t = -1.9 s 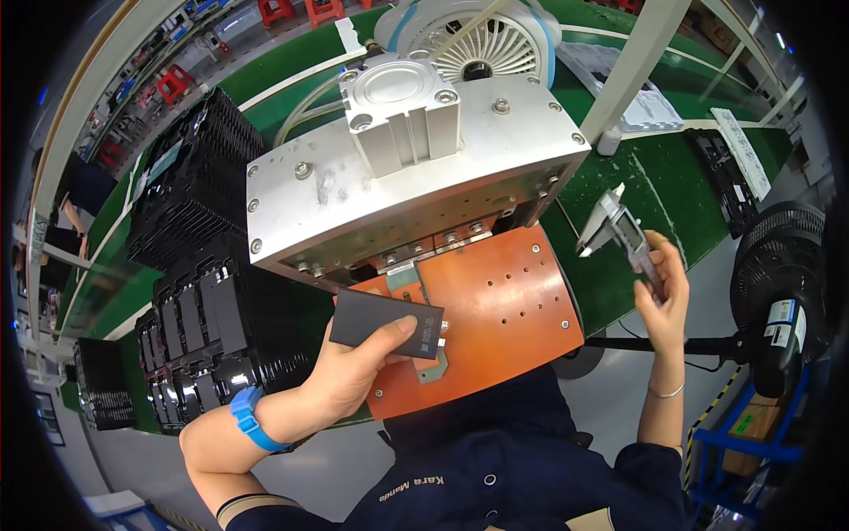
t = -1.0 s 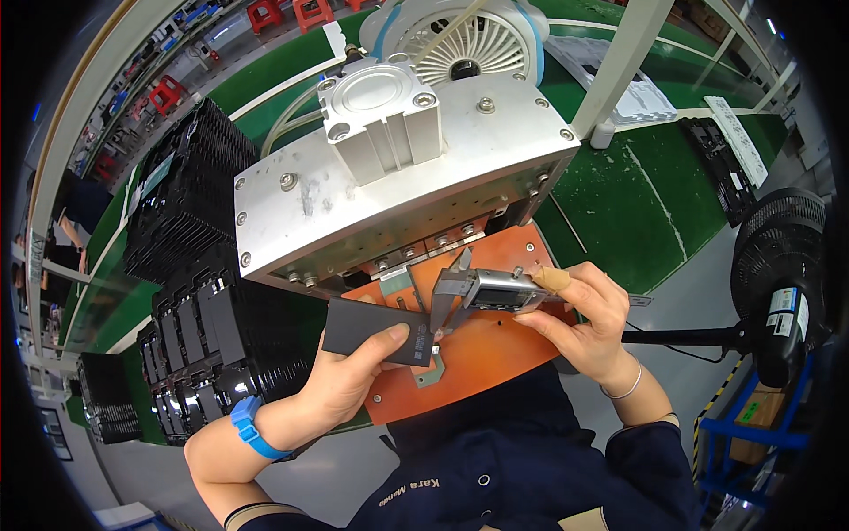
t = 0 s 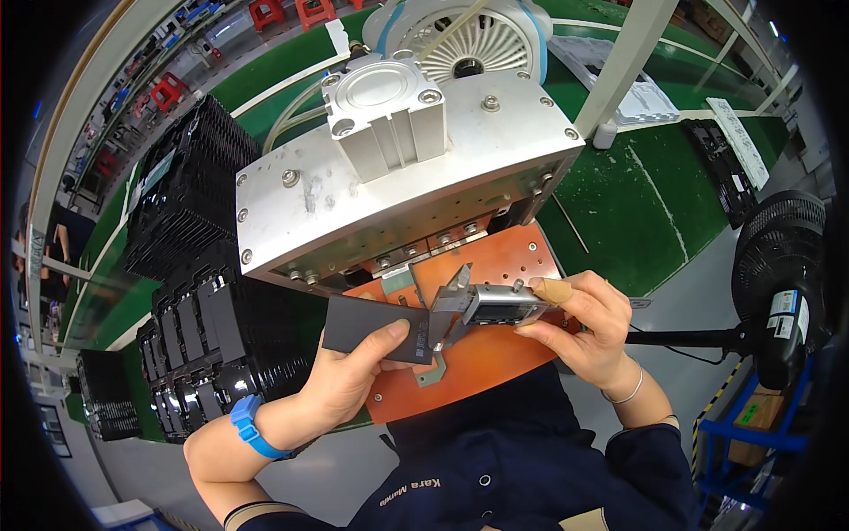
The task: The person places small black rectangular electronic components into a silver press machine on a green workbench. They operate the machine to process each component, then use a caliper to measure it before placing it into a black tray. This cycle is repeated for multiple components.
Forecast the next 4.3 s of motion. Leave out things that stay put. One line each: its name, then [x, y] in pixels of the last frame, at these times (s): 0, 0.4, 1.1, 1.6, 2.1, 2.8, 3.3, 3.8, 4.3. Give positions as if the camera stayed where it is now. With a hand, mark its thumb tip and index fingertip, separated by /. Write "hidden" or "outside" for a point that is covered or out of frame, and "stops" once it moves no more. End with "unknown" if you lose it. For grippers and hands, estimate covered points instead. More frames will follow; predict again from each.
silver digital caliper: [501, 305] [505, 296] [629, 215] [612, 218] [607, 223] stops
black rectangular battery cell: [378, 331] [381, 324] [226, 404] hidden hidden hidden hidden hidden hidden
black rectangular battery cell: hidden hidden [232, 317] [232, 317] [269, 367] [463, 326] [463, 328] [462, 328] [452, 298]
left hand: [399, 322]/[403, 317] [403, 318]/[409, 308] [220, 429]/[196, 407] [222, 335]/[198, 331] [274, 362]/[271, 385] [460, 432]/[471, 359] [458, 425]/[472, 363] [452, 426]/[468, 364] [454, 416]/[463, 342]
right hand: [517, 332]/[531, 284] [524, 322]/[538, 272] [628, 222]/[635, 206] [613, 225]/[624, 199] [506, 361]/[494, 350] [478, 302]/[475, 287] [473, 301]/[447, 277] [478, 322]/[459, 292] [483, 351]/[472, 313]

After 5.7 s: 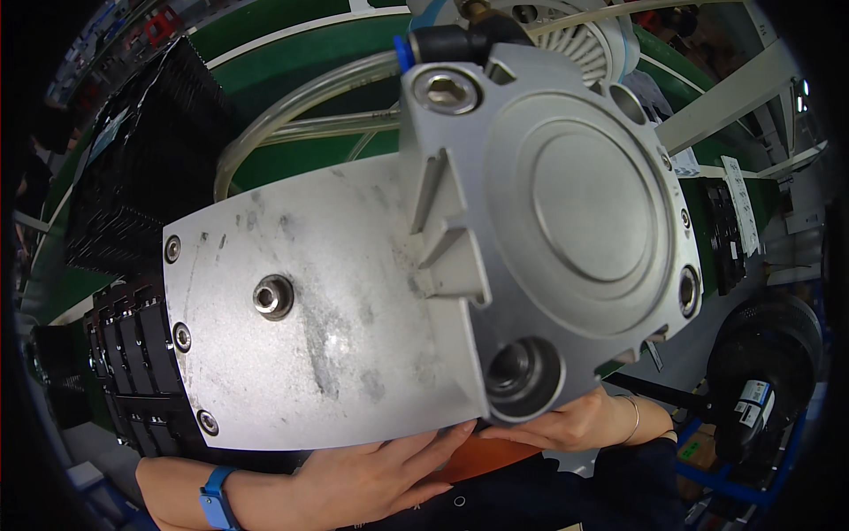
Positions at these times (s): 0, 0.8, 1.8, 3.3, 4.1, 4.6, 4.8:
silver digital caliper: [654, 353] [654, 353] [654, 353] [593, 411] [559, 420] [557, 435] [548, 440]
black rectangular battery cell: hidden hidden [460, 358] [363, 377] [358, 377] stops
left hand: [444, 490]/[465, 429] [443, 488]/[465, 430] [445, 479]/[458, 454] [393, 408]/[406, 369] [393, 408]/[403, 358] [390, 405]/[395, 355] [387, 400]/[390, 354]
right hand: [492, 429]/[488, 400] [491, 424]/[486, 395] [493, 395]/[499, 341] [577, 404]/[608, 365] [536, 408]/[571, 362] [535, 423]/[569, 377] [530, 427]/[562, 382]

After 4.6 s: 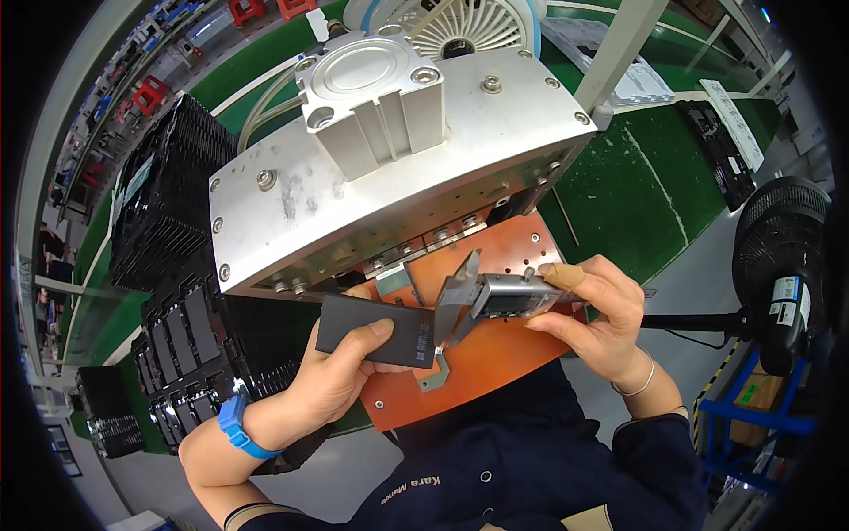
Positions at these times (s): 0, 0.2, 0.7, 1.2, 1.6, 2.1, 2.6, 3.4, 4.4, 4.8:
silver digital caliper: [512, 296] [506, 303] [503, 297] [510, 282] [512, 278] [648, 200] [621, 200] [604, 208] stops
black rectangular battery cell: [377, 332] [374, 331] [373, 329] [375, 330] [377, 327] [218, 378] [244, 425] stops
left hand: [384, 319]/[393, 289] [382, 316]/[388, 289] [380, 316]/[390, 294] [383, 317]/[392, 287] [386, 314]/[399, 285] [242, 370]/[220, 363] [274, 446]/[248, 407] [174, 432]/[167, 415] [164, 420]/[163, 420] [163, 422]/[162, 421]
right hand: [525, 326]/[540, 269] [521, 331]/[535, 276] [519, 327]/[533, 271] [524, 312]/[540, 258] [525, 310]/[542, 253] [649, 224]/[656, 194] [621, 206]/[630, 189] [500, 351]/[501, 328] [518, 318]/[517, 303] [518, 314]/[517, 302]

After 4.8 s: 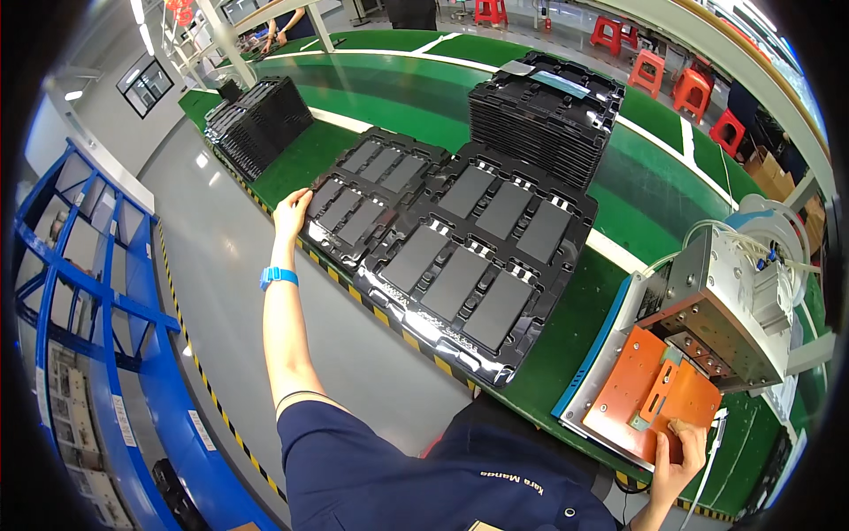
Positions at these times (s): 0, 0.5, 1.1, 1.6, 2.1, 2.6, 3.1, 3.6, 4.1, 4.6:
black rectangular battery cell: [543, 231] [543, 231] [530, 238] [599, 331] [654, 425] [646, 430] [642, 431] [641, 426] [656, 394] [645, 408]
black rectangular battery cell: [466, 190] [466, 190] [467, 186] [502, 197] [557, 268] [550, 262] stops
left hand: [309, 192]/[304, 190] [399, 155]/[385, 140] [476, 189]/[433, 189] [500, 186]/[474, 199] [570, 252]/[540, 242] [583, 478]/[636, 447] [582, 476]/[632, 449] [590, 478]/[635, 442] [606, 462]/[646, 423] [603, 462]/[643, 428]
right hand: [664, 437]/[674, 430] [645, 382]/[660, 358] [531, 217]/[535, 215] [566, 263]/[569, 252] [659, 446]/[662, 429] [661, 418]/[670, 397] [656, 415]/[662, 396] [629, 465]/[653, 435] [649, 435]/[668, 408] [649, 436]/[667, 410]

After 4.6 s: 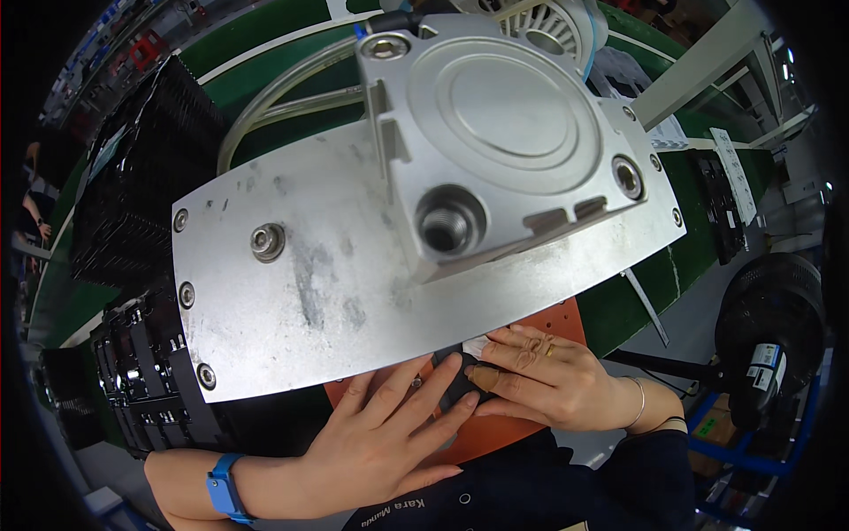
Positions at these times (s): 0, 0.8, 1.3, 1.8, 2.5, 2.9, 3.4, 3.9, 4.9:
black rectangular battery cell: [458, 372] [458, 349] [460, 384] [123, 359] [125, 377] stops
black rectangular battery cell: [192, 386] [192, 386] [192, 386] [198, 408] [475, 404] [474, 398] [475, 401] [475, 394] [465, 382]
left hand: [453, 476]/[468, 407] [448, 467]/[464, 402] [437, 432]/[426, 416] [111, 368]/[103, 346] [143, 419]/[98, 365] [446, 488]/[473, 429] [455, 493]/[481, 427] [458, 497]/[480, 427] [460, 483]/[466, 409]
right hand: [486, 410]/[481, 369] [499, 423]/[473, 366] [486, 399]/[501, 369] [225, 399]/[181, 402] [503, 406]/[489, 402] [496, 366]/[478, 357] [487, 366]/[463, 346] [499, 433]/[491, 395] [491, 411]/[489, 377]

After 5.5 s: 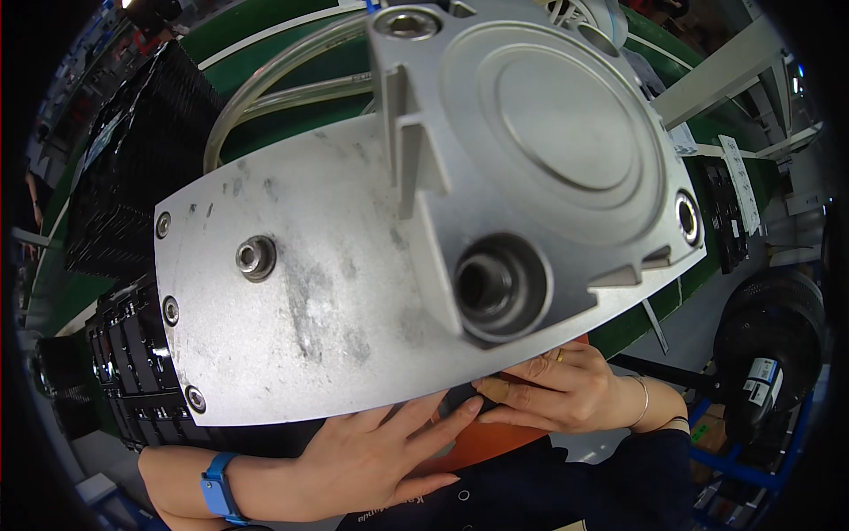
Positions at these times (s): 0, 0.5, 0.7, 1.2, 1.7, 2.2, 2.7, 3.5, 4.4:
black rectangular battery cell: [180, 448] [180, 448] [180, 448] [180, 448] [180, 448] [180, 448] [184, 448] [469, 399] [473, 392]
black rectangular battery cell: [460, 398] [458, 366] [464, 361] [431, 428] [167, 335] [169, 333] [169, 333] hidden hidden
black rectangular battery cell: [142, 354] [142, 354] [142, 354] [142, 354] [155, 339] [167, 327] [135, 331] [159, 349] hidden
left hand: [450, 486]/[469, 415] [451, 482]/[461, 412] [452, 476]/[471, 412] [406, 445]/[391, 442] [160, 337]/[143, 314] [170, 321]/[141, 294] [129, 321]/[133, 346] [433, 493]/[437, 448] [443, 491]/[471, 425]
right hand: [488, 418]/[492, 383] [489, 432]/[471, 394] [517, 399]/[504, 325] [476, 432]/[488, 391] [377, 505]/[363, 493] [197, 439]/[190, 433] [197, 441]/[193, 430] [500, 383]/[481, 373] [485, 363]/[453, 343]

